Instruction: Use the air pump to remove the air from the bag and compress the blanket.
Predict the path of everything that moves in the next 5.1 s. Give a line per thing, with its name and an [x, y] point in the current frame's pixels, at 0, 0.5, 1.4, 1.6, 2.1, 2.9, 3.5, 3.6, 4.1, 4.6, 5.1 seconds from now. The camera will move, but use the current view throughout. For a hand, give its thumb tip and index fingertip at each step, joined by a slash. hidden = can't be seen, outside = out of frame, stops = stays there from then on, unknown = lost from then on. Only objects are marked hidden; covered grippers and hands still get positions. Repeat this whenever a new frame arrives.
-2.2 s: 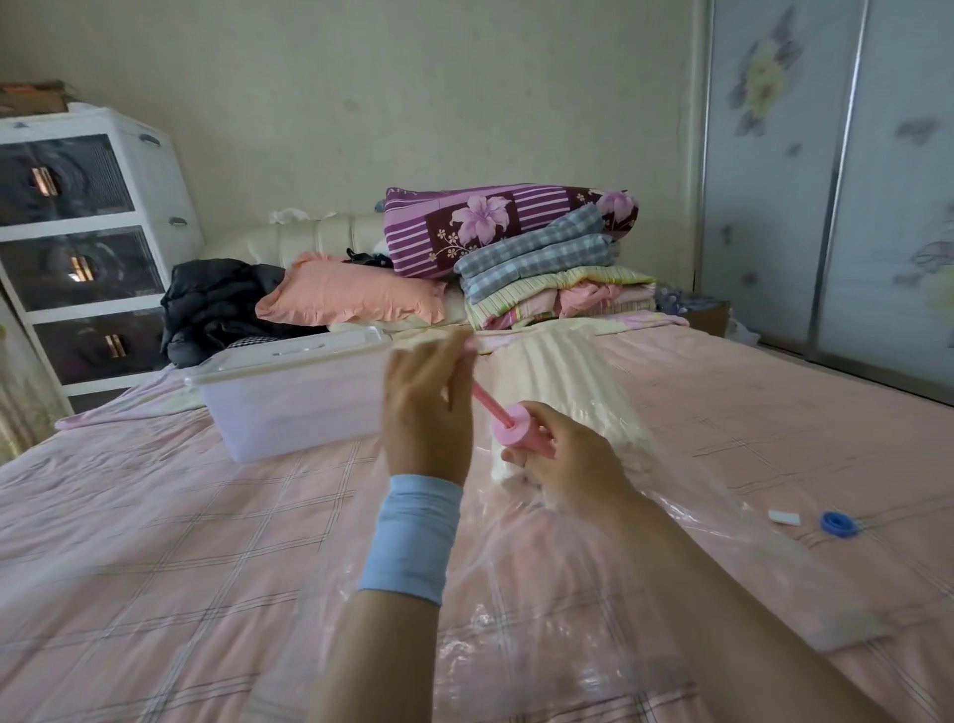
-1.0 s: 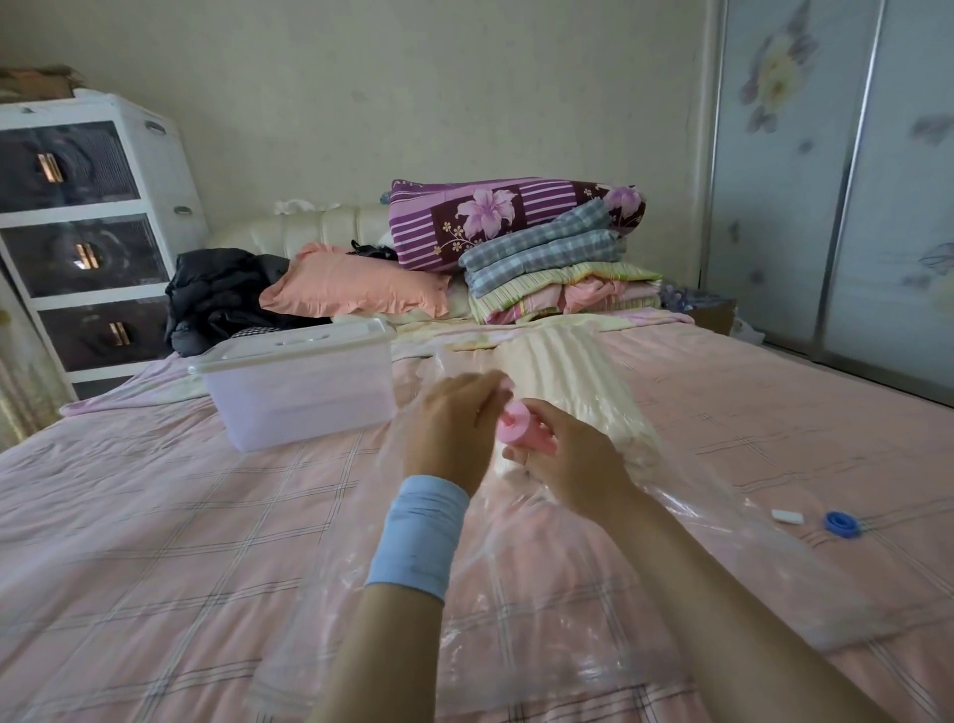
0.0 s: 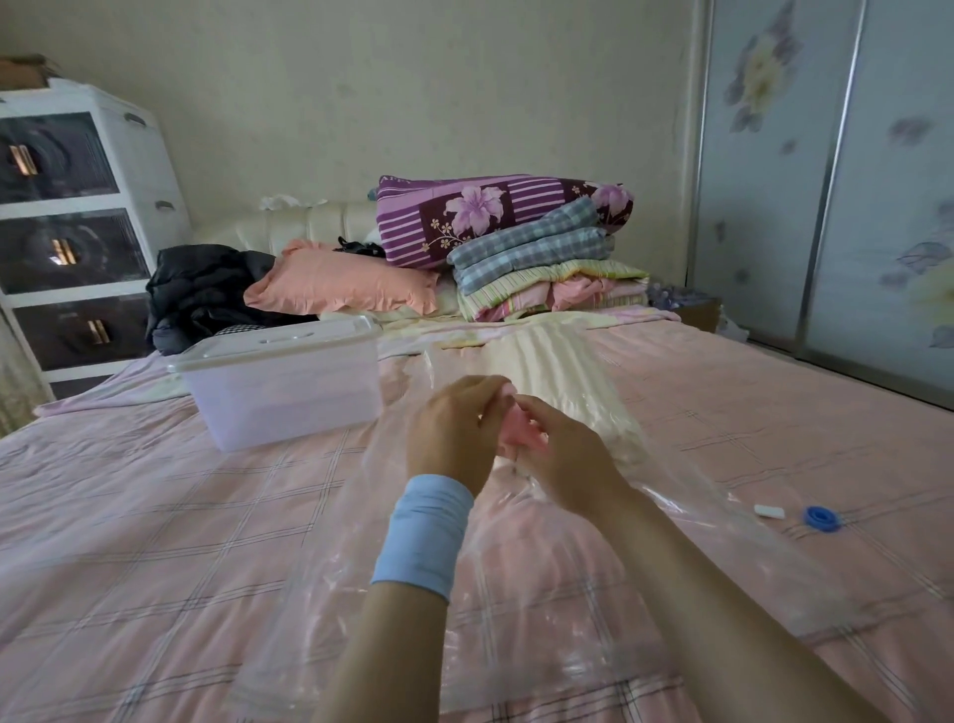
pink hand air pump: [517, 426] [522, 427] [551, 418] [552, 420] [577, 411] [596, 419] [591, 414] [594, 415] [593, 418] [592, 418] [577, 457]
left hand: [501, 389]/[509, 388] [505, 390]/[510, 387] [531, 458]/[525, 382] [564, 435]/[571, 383] [603, 438]/[588, 394] [621, 432]/[616, 407] [612, 437]/[600, 398] [612, 442]/[600, 400] [613, 445]/[602, 404] [611, 440]/[602, 405] [546, 498]/[532, 428]
right hand: [499, 441]/[505, 409] [502, 440]/[506, 409] [535, 406]/[550, 349] [546, 405]/[549, 377] [611, 313]/[592, 315] [613, 391]/[594, 379] [634, 341]/[601, 328] [668, 310]/[638, 288] [664, 305]/[636, 287] [666, 313]/[635, 294] [571, 484]/[579, 380]

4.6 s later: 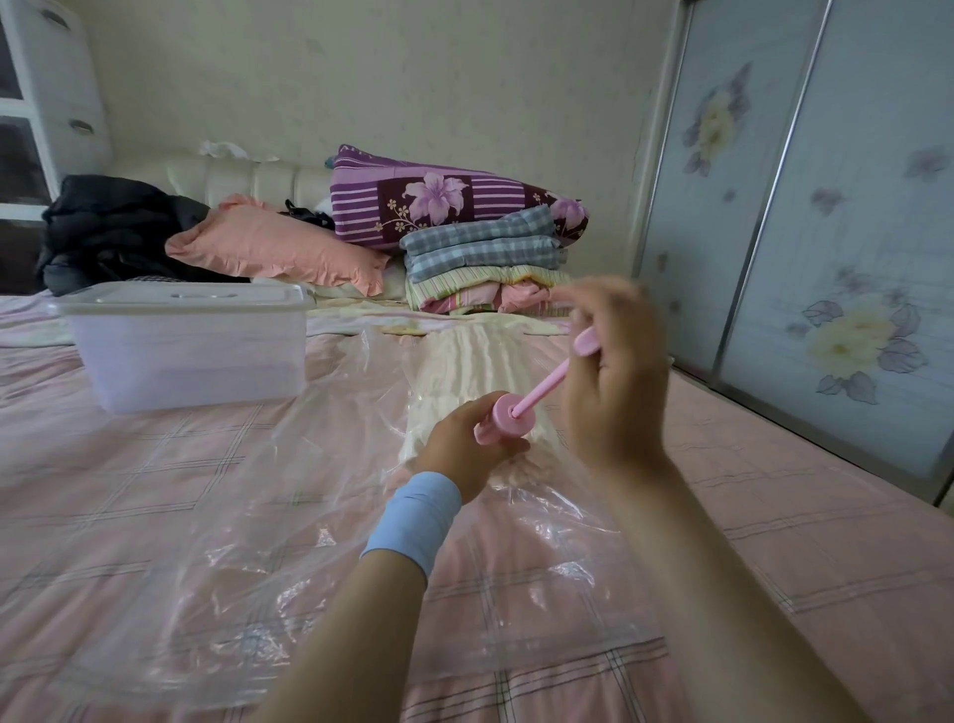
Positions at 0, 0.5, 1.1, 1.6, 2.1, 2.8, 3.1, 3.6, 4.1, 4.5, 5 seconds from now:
pink hand air pump: [510, 417] [491, 455] [481, 545] stops
clear vacuum bag with cream blanket: [455, 470] [455, 470] [455, 470] [443, 484] [441, 467] [433, 464] [432, 460] [442, 457] [446, 449] [452, 448] [434, 453]
left hand: [527, 442]/[523, 406] [456, 495]/[453, 423] [423, 631]/[399, 582] [367, 431]/[364, 441] [333, 393]/[319, 375] [316, 341]/[314, 325] [288, 353]/[313, 318] [328, 391]/[336, 370] [306, 474]/[292, 451] [363, 473]/[348, 421] [363, 415]/[368, 393]
right hand: [589, 320]/[564, 298] [480, 482]/[503, 379] [528, 616]/[519, 605] [446, 430]/[427, 422] [397, 371]/[378, 357] [409, 366]/[393, 362] [417, 351]/[412, 359] [356, 393]/[344, 375] [331, 464]/[330, 418] [365, 456]/[357, 408] [400, 410]/[393, 378]

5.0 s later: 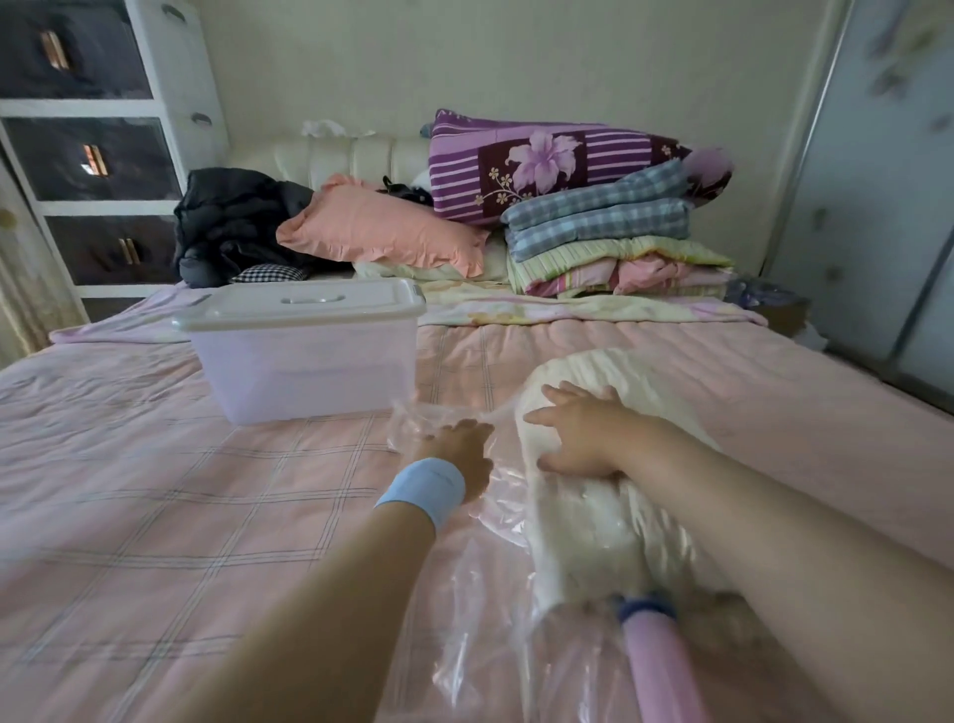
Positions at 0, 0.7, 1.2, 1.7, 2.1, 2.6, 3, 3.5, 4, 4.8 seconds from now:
pink hand air pump: [662, 668] [662, 668] [662, 668] [625, 562] [697, 529] [748, 558] [730, 560] [709, 566] [716, 577] [697, 553]
clear vacuum bag with cream blanket: [581, 514] [599, 524] [606, 569] stops
left hand: [489, 455]/[492, 423] [594, 528]/[601, 437] [557, 582]/[607, 525] [653, 624]/[642, 541] [713, 573]/[708, 519] [753, 596]/[753, 518] [755, 604]/[759, 535] [717, 591]/[711, 511] [739, 600]/[723, 521] [715, 587]/[695, 510]
right hand: [537, 457]/[523, 409] [624, 513]/[613, 428] [655, 620]/[610, 515] [625, 608]/[651, 486] [739, 544]/[727, 451] outside/[872, 434] [848, 561]/[775, 484] [920, 501]/[830, 436] outside/[909, 392] [814, 526]/[740, 475]

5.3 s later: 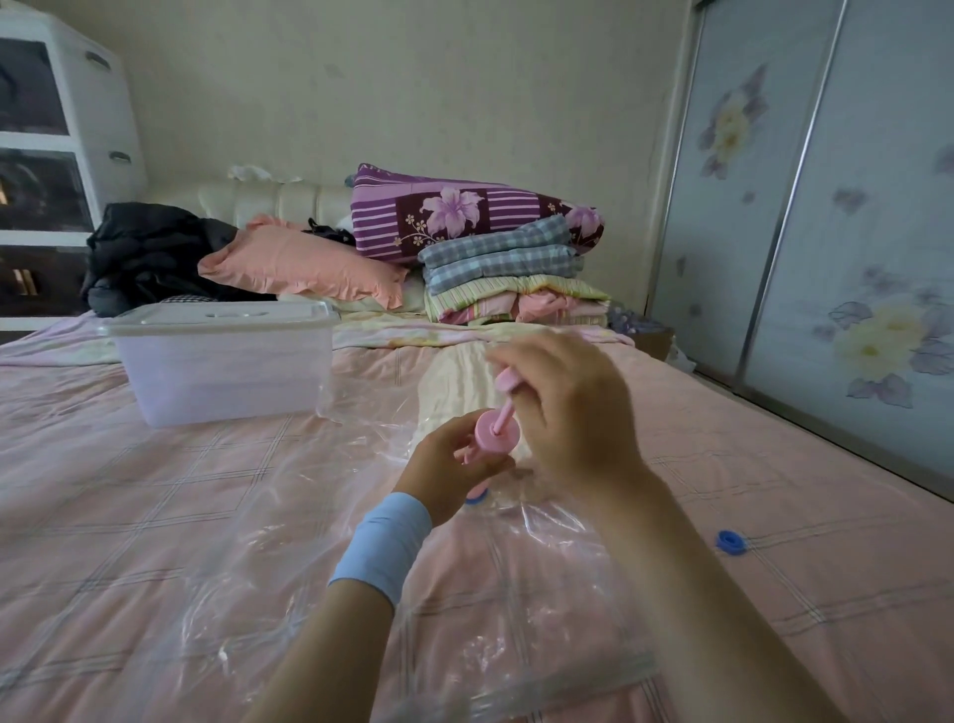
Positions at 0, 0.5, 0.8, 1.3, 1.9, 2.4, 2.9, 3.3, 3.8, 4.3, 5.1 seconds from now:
pink hand air pump: [495, 434] [497, 434] [491, 445] [488, 449] [489, 442] [485, 446] [482, 451] [488, 447] [487, 443] stops
left hand: [513, 459]/[506, 420] [513, 464]/[507, 421] [513, 468]/[510, 435] [511, 467]/[508, 435] [509, 465]/[507, 433] [506, 468]/[504, 434] [503, 469]/[503, 443] [507, 470]/[506, 435] [507, 469]/[505, 434] [500, 471]/[503, 438] [506, 467]/[497, 421]
right hand: [520, 368]/[496, 351] [524, 363]/[507, 344] [511, 435]/[489, 419] [507, 440]/[483, 423] [507, 416]/[483, 402] [509, 427]/[482, 412] [501, 433]/[474, 415] [513, 413]/[492, 383] [509, 408]/[488, 378] [506, 417]/[484, 385] [528, 338]/[504, 326]

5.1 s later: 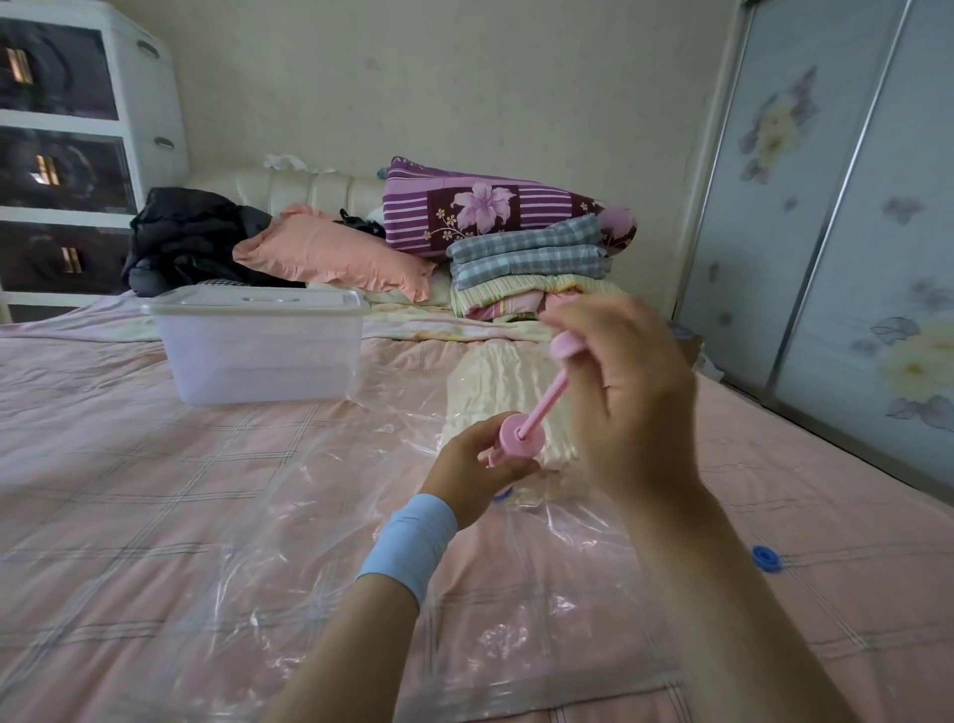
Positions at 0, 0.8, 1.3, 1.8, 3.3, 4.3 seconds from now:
pink hand air pump: [520, 435] [511, 449] [509, 447] [504, 448] [486, 414] [460, 422]
left hand: [538, 464]/[531, 417] [526, 465]/[533, 446] [522, 464]/[529, 449] [513, 467]/[525, 448] [483, 315]/[486, 324] [446, 370]/[450, 372]
right hand: [580, 331]/[554, 318] [525, 435]/[506, 429] [520, 431]/[502, 425] [518, 439]/[496, 432] [451, 434]/[483, 411] [440, 445]/[458, 404]

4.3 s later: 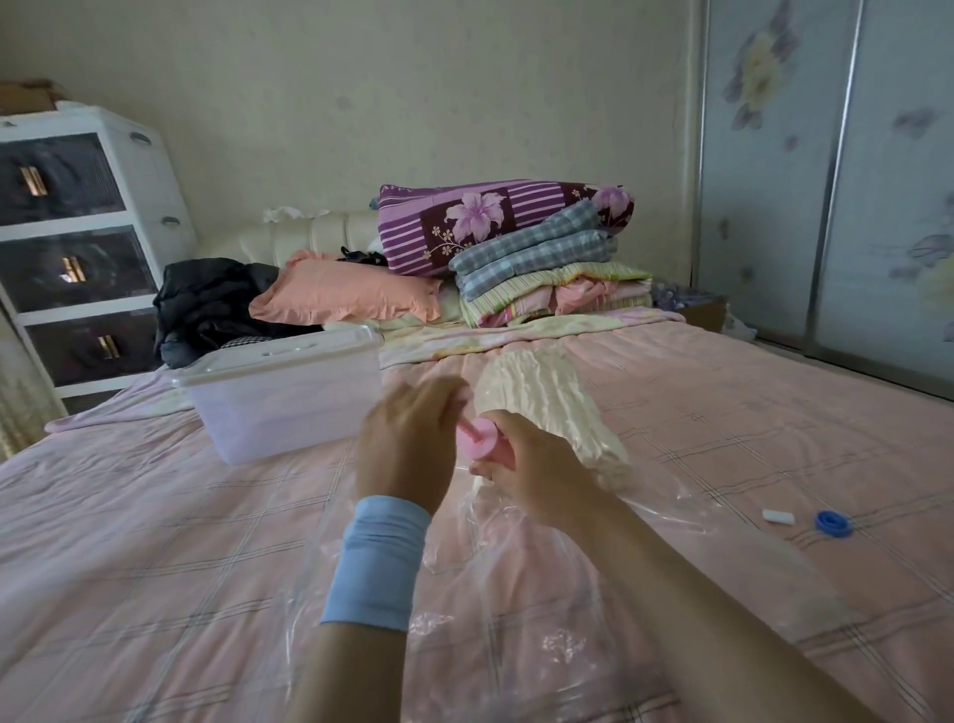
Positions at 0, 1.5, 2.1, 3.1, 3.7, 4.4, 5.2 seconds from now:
pink hand air pump: [483, 441] [506, 442] [508, 440] [491, 442] [489, 444] [495, 444] [504, 450]
left hand: [457, 395]/[462, 396] [484, 401]/[493, 398] [461, 355]/[472, 353] [458, 386]/[461, 389] [456, 378]/[458, 384] [410, 313]/[420, 312] [484, 428]/[494, 429]
right hand: [469, 467]/[479, 422] [486, 467]/[496, 426] [489, 465]/[501, 425] [474, 468]/[486, 426] [475, 470]/[486, 429] [483, 469]/[493, 428] [486, 467]/[484, 430]

